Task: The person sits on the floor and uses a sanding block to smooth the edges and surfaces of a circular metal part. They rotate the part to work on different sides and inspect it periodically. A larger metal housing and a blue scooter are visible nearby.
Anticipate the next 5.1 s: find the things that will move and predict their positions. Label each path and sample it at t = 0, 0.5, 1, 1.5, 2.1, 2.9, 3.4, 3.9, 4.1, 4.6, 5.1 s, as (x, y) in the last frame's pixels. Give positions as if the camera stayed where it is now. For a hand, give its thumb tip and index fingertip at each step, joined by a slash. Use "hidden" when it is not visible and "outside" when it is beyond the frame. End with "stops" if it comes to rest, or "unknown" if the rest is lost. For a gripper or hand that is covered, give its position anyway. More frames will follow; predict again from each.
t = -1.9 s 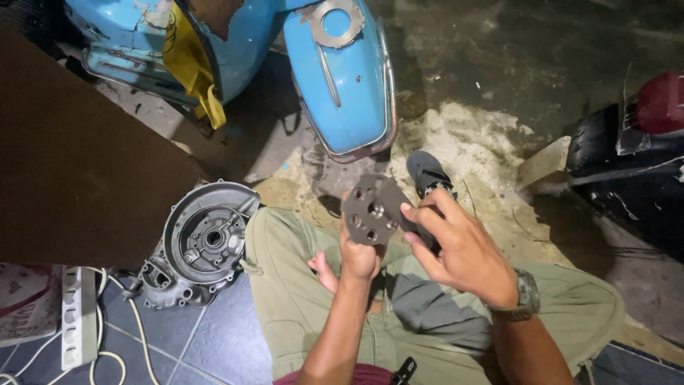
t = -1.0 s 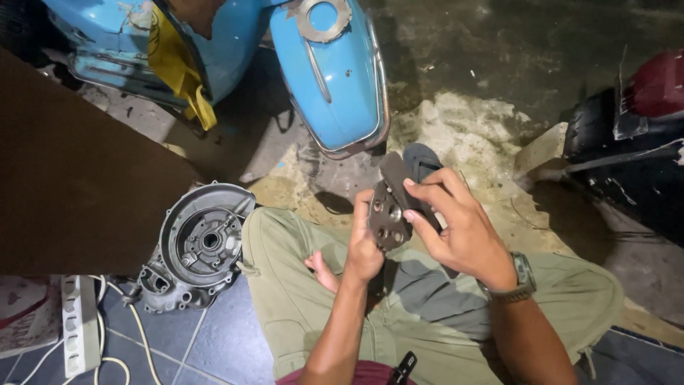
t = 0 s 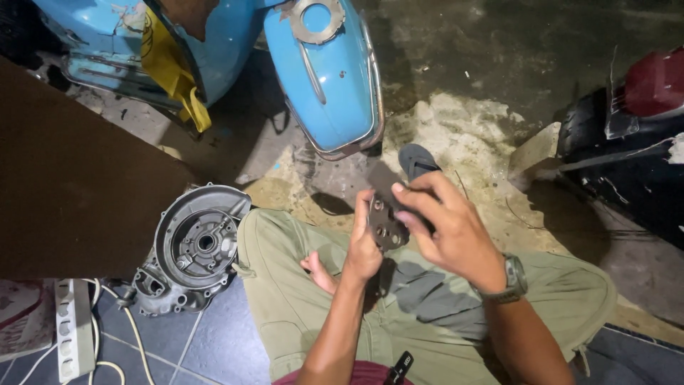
round metal hub plate with holes: (389, 219) (388, 221) (390, 225) (386, 220) (389, 222) (368, 201) (374, 209) (370, 205) (376, 204) (381, 198) (385, 202)
flat dark sanding file: (413, 205) (414, 202) (408, 200) (422, 189) (418, 192) (443, 185) (421, 196) (429, 196) (425, 201) stops
left hand: (376, 215)/(384, 203) (378, 223)/(389, 206) (390, 227)/(394, 216) (381, 211)/(392, 207) (387, 221)/(395, 214) (353, 191)/(366, 192) (356, 198)/(376, 196) (366, 200)/(364, 192) (386, 205)/(360, 194) (390, 206)/(362, 189) (396, 212)/(367, 193)
right hand: (403, 212)/(396, 197) (406, 208)/(400, 196) (403, 211)/(387, 198) (416, 196)/(396, 173) (412, 198)/(390, 185) (435, 192)/(434, 165) (409, 195)/(409, 169) (421, 196)/(425, 170) (418, 201)/(420, 175) (416, 209)/(414, 185) (417, 209)/(411, 186)

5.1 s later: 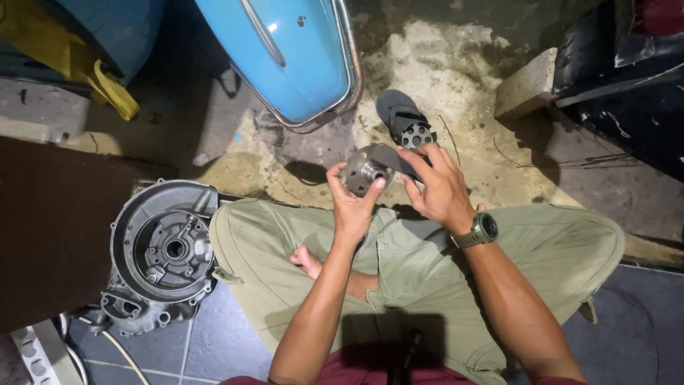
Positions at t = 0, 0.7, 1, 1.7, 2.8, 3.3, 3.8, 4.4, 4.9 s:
left hand: (383, 182)/(347, 163) (391, 185)/(354, 164) (389, 185)/(351, 164) (391, 186)/(355, 164) stops

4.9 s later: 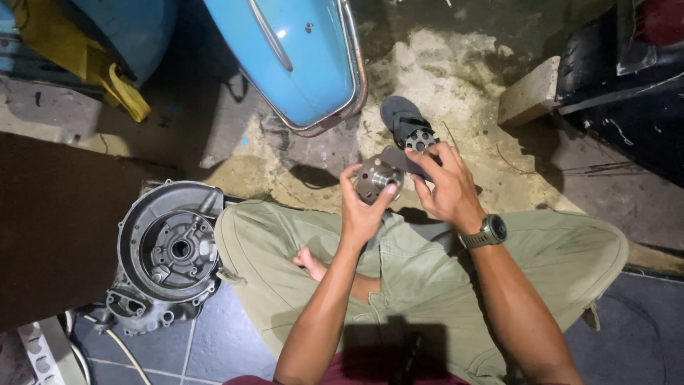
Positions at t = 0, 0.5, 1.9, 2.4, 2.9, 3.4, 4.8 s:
left hand: (397, 188)/(363, 166) (398, 191)/(365, 166) (397, 190)/(365, 162) (395, 190)/(368, 162) (399, 189)/(373, 162) (399, 193)/(378, 163) (400, 191)/(378, 163)
right hand: (414, 176)/(407, 155) (413, 178)/(406, 155) (416, 175)/(407, 158) (409, 177)/(399, 164) (418, 174)/(407, 158) (408, 178)/(397, 167) (414, 174)/(402, 160)

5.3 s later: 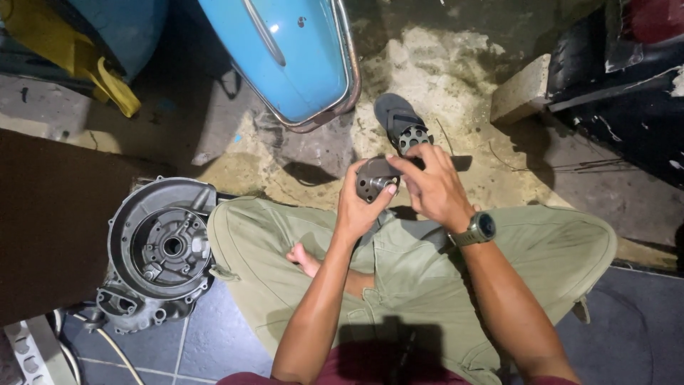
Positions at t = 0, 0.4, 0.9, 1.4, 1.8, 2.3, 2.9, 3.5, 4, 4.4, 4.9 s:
right hand: (406, 173)/(388, 161) (407, 172)/(390, 161) (411, 169)/(391, 158) (412, 167)/(398, 153) (414, 169)/(400, 153) (412, 170)/(390, 161) (410, 168)/(391, 160) (405, 174)/(384, 165) (407, 170)/(386, 163) (405, 170)/(390, 162) (408, 170)/(394, 159)

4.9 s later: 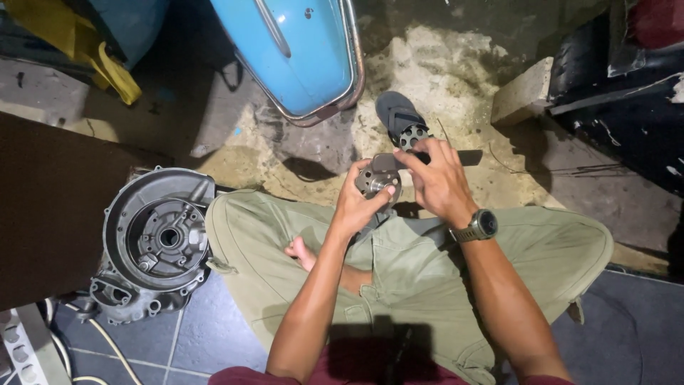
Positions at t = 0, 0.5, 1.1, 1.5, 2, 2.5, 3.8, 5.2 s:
right hand: (410, 166)/(396, 155) (402, 174)/(387, 166) (412, 169)/(399, 158) (416, 169)/(400, 159) (410, 173)/(394, 168) (405, 171)/(388, 164) (417, 165)/(401, 155) (413, 166)/(392, 155)

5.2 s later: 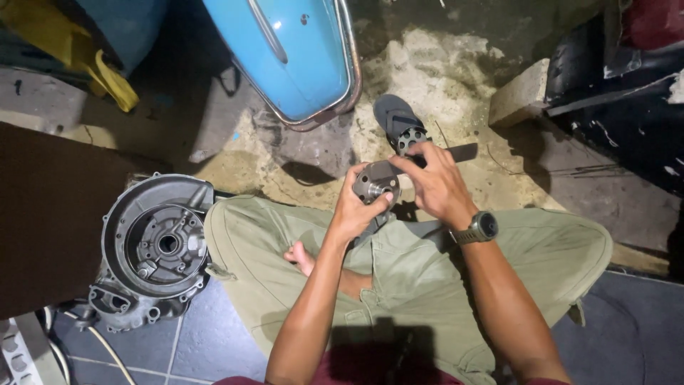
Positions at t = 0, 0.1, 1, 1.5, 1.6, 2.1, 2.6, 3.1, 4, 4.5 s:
right hand: (411, 169)/(389, 158) (414, 171)/(391, 159) (407, 170)/(382, 165) (412, 166)/(397, 155) (410, 169)/(390, 162) (398, 175)/(380, 167) (413, 165)/(390, 159) (415, 166)/(395, 158) (407, 173)/(384, 166) (400, 175)/(378, 170)

